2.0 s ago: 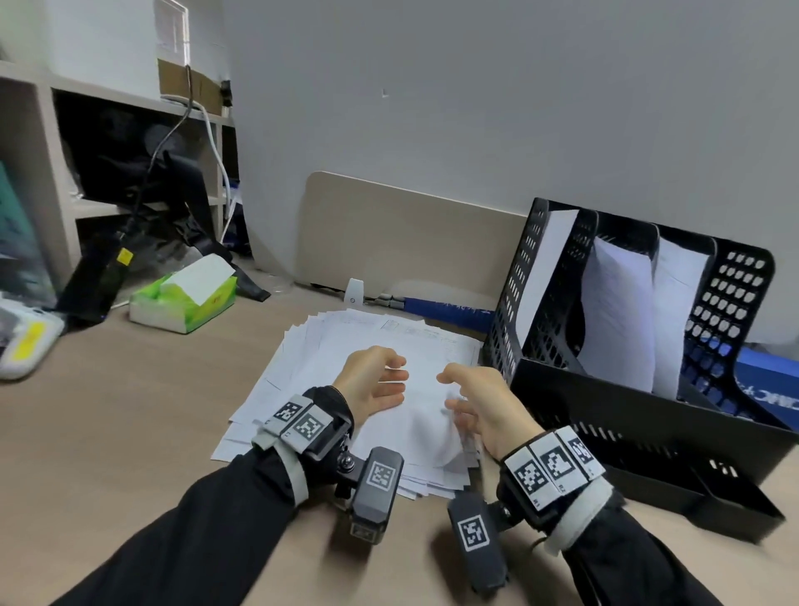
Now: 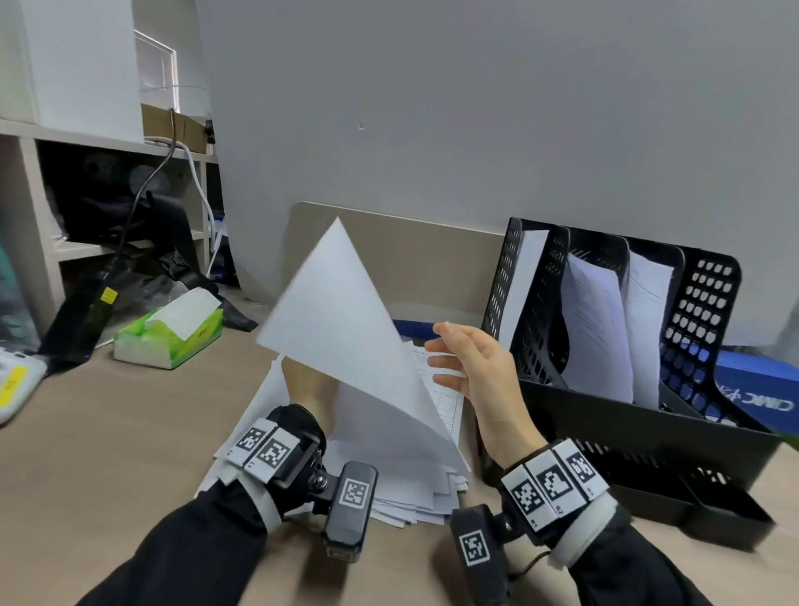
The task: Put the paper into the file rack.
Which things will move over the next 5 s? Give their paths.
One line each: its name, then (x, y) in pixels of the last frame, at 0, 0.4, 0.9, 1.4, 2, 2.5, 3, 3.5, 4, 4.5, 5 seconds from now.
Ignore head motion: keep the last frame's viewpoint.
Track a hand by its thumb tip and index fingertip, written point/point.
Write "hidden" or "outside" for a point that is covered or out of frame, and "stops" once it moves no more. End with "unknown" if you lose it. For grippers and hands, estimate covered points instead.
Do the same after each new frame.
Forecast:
blank white paper sheet: (362, 344) (388, 363) (389, 351) (453, 300) (697, 165) (760, 170) (572, 255) (562, 255) (542, 266) (526, 288) (517, 292)
left hand: (336, 348)/(336, 338) (344, 348)/(342, 339) (328, 358)/(332, 343) (348, 337)/(343, 335) (541, 344)/(562, 311) (537, 348)/(512, 296) (544, 349)/(523, 287) (543, 334)/(527, 287) (520, 330)/(553, 306) (495, 327)/(519, 285) (382, 368)/(390, 358)
right hand: (444, 326)/(435, 330) (422, 351)/(446, 298) (412, 358)/(452, 301) (549, 293)/(556, 329) (712, 263)/(726, 242) (781, 260)/outside (602, 276)/(591, 266) (561, 281)/(564, 248) (503, 303)/(545, 261) (527, 317)/(519, 306) (437, 374)/(437, 373)

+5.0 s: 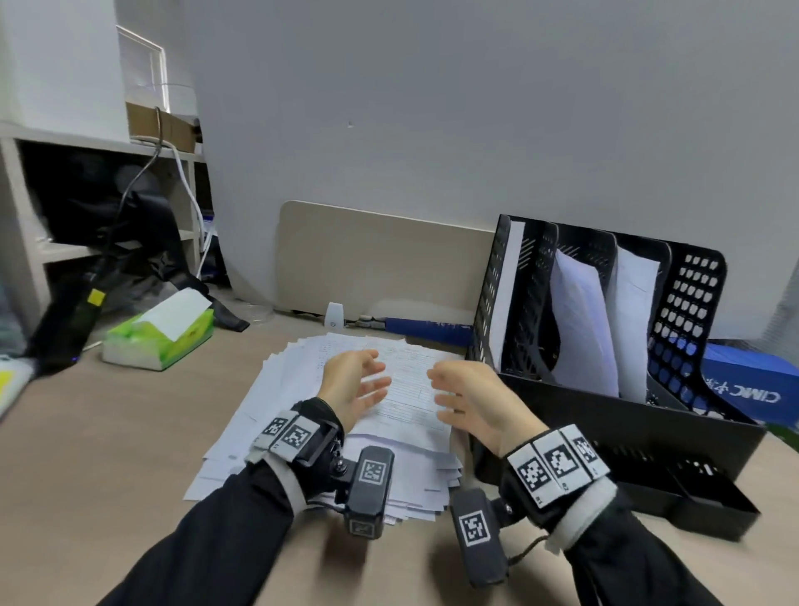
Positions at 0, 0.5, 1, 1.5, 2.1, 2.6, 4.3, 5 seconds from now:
paper sheet with printed table: (406, 394) (402, 383) (404, 376) (395, 364) (442, 353) (445, 317) outside (669, 262)
left hand: (373, 366)/(381, 356) (371, 379)/(378, 378) (392, 383)/(399, 388) (396, 373)/(402, 370) (434, 362)/(442, 380) (389, 345)/(381, 331) (636, 373)/(617, 317) (615, 367)/(589, 323)
right hand: (427, 372)/(427, 370) (427, 398)/(439, 389) (425, 412)/(419, 393) (422, 385)/(420, 370) (446, 321)/(434, 347) (471, 341)/(467, 330) (781, 263)/outside (650, 314)/(636, 297)

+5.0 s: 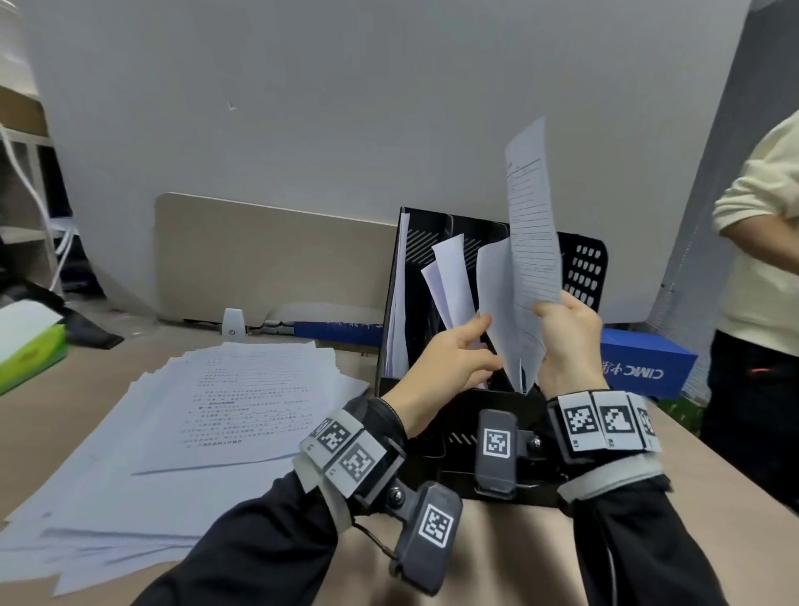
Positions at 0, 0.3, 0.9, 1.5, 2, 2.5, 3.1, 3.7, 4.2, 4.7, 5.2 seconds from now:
paper sheet with printed table: (534, 250) (518, 258) (521, 257) (552, 247) (522, 278) (511, 285) (464, 287) stops
paper sheet with printed text: (243, 406) (243, 406) (243, 406) (243, 406) (243, 406) (243, 406) (243, 406) (243, 406) (243, 406) (284, 392) (271, 366)
left hand: (499, 361)/(480, 317) (498, 359)/(479, 316) (484, 347)/(477, 304) (481, 337)/(475, 287) (487, 336)/(476, 285) (489, 330)/(487, 304) (370, 325)/(393, 323) (242, 391)/(259, 395) (252, 404)/(267, 406) (250, 405)/(268, 409) (242, 388)/(262, 381)
right hand: (532, 305)/(517, 288) (515, 320)/(507, 316) (518, 338)/(515, 329) (561, 313)/(533, 294) (522, 359)/(504, 356) (495, 289)/(526, 284) (442, 290)/(439, 299) (300, 420)/(310, 414) (316, 434)/(309, 432) (306, 443)/(302, 425) (278, 416)/(258, 414)

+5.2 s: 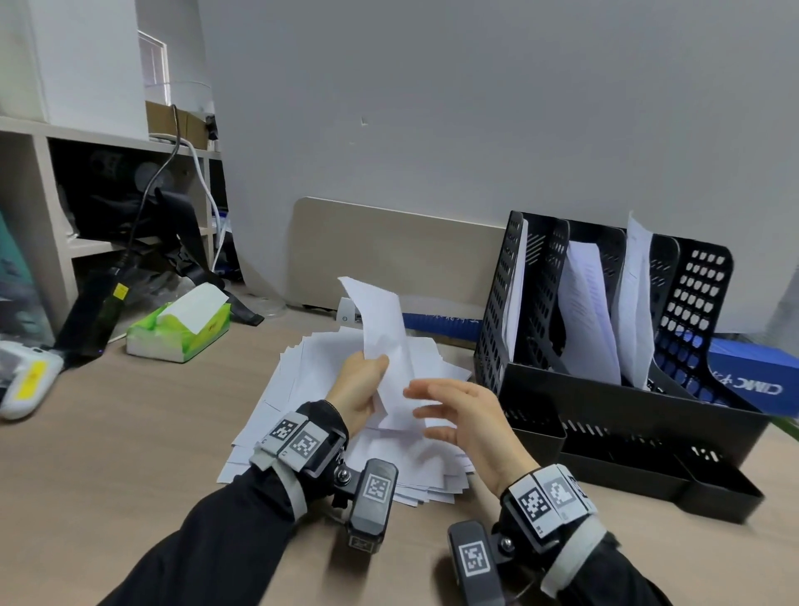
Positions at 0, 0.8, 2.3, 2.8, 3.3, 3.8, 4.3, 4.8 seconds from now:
paper sheet with printed text: (385, 350) (493, 339) hidden hidden hidden (592, 224) (735, 196) (577, 216)
left hand: (385, 364)/(397, 360) (468, 374)/(482, 376) unknown
right hand: (429, 387)/(411, 385) (467, 369)/(477, 335) unknown

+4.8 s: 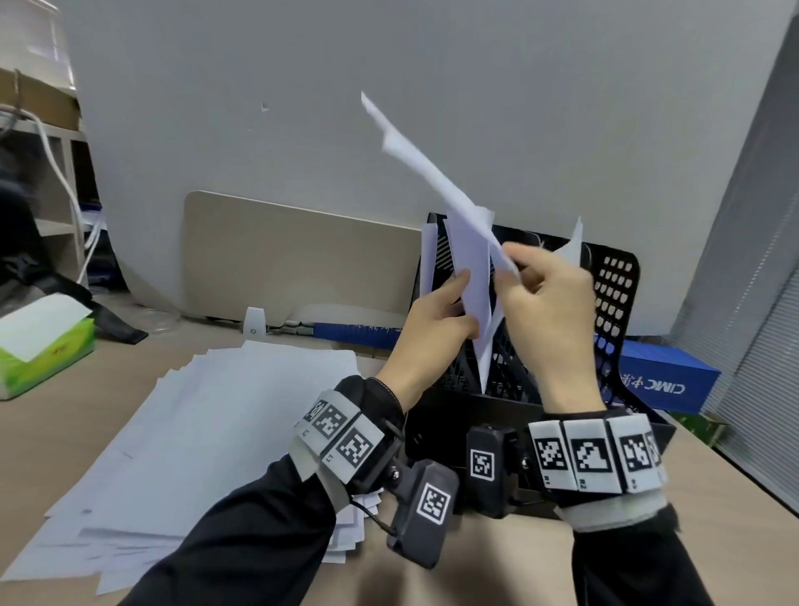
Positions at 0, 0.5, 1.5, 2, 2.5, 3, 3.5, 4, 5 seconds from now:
paper sheet with printed text: (468, 219) (481, 266) (463, 345) stops
pair of blank white sheets: (237, 431) (237, 431) (237, 431) (237, 431) (263, 456) (243, 451) (249, 444) (254, 449) (235, 393)
left hand: (472, 327)/(468, 270) (479, 333)/(471, 272) (429, 329)/(459, 316) (273, 389)/(293, 382) (280, 414)/(287, 418) (270, 434)/(277, 430) (277, 439)/(282, 435) (277, 452)/(286, 441) (254, 391)/(268, 372)
right hand: (500, 267)/(482, 254) (493, 346)/(502, 352) (495, 271)/(484, 257) (338, 383)/(331, 381) (339, 449)/(331, 447) (329, 441)/(324, 430) (344, 456)/(339, 456) (344, 454)/(350, 454) (294, 429)/(280, 433)

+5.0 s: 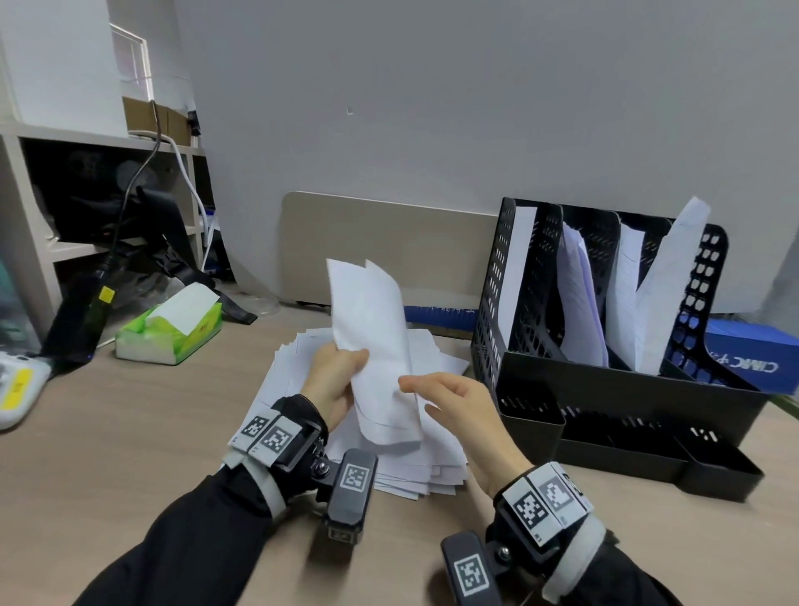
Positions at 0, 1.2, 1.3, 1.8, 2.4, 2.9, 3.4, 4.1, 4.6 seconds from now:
pair of blank white sheets: (375, 350) (447, 344) (442, 354) (436, 304) (491, 266) (610, 187) (710, 164) (665, 158) (566, 177)
left hand: (366, 358)/(374, 343) (389, 326)/(404, 345) (392, 339)/(404, 343) (369, 311)/(374, 305) (380, 332)/(381, 331) (465, 313)/(472, 310) (512, 328)/(501, 281) (516, 320)/(521, 274) (525, 321)/(507, 275)
right hand: (412, 384)/(400, 387) (457, 360)/(459, 334) (462, 360)/(463, 338) (491, 339)/(492, 322) (514, 294)/(515, 292) (586, 232)/(591, 226) (662, 219)/(667, 226) (574, 265)/(570, 267) (536, 295)/(546, 299)

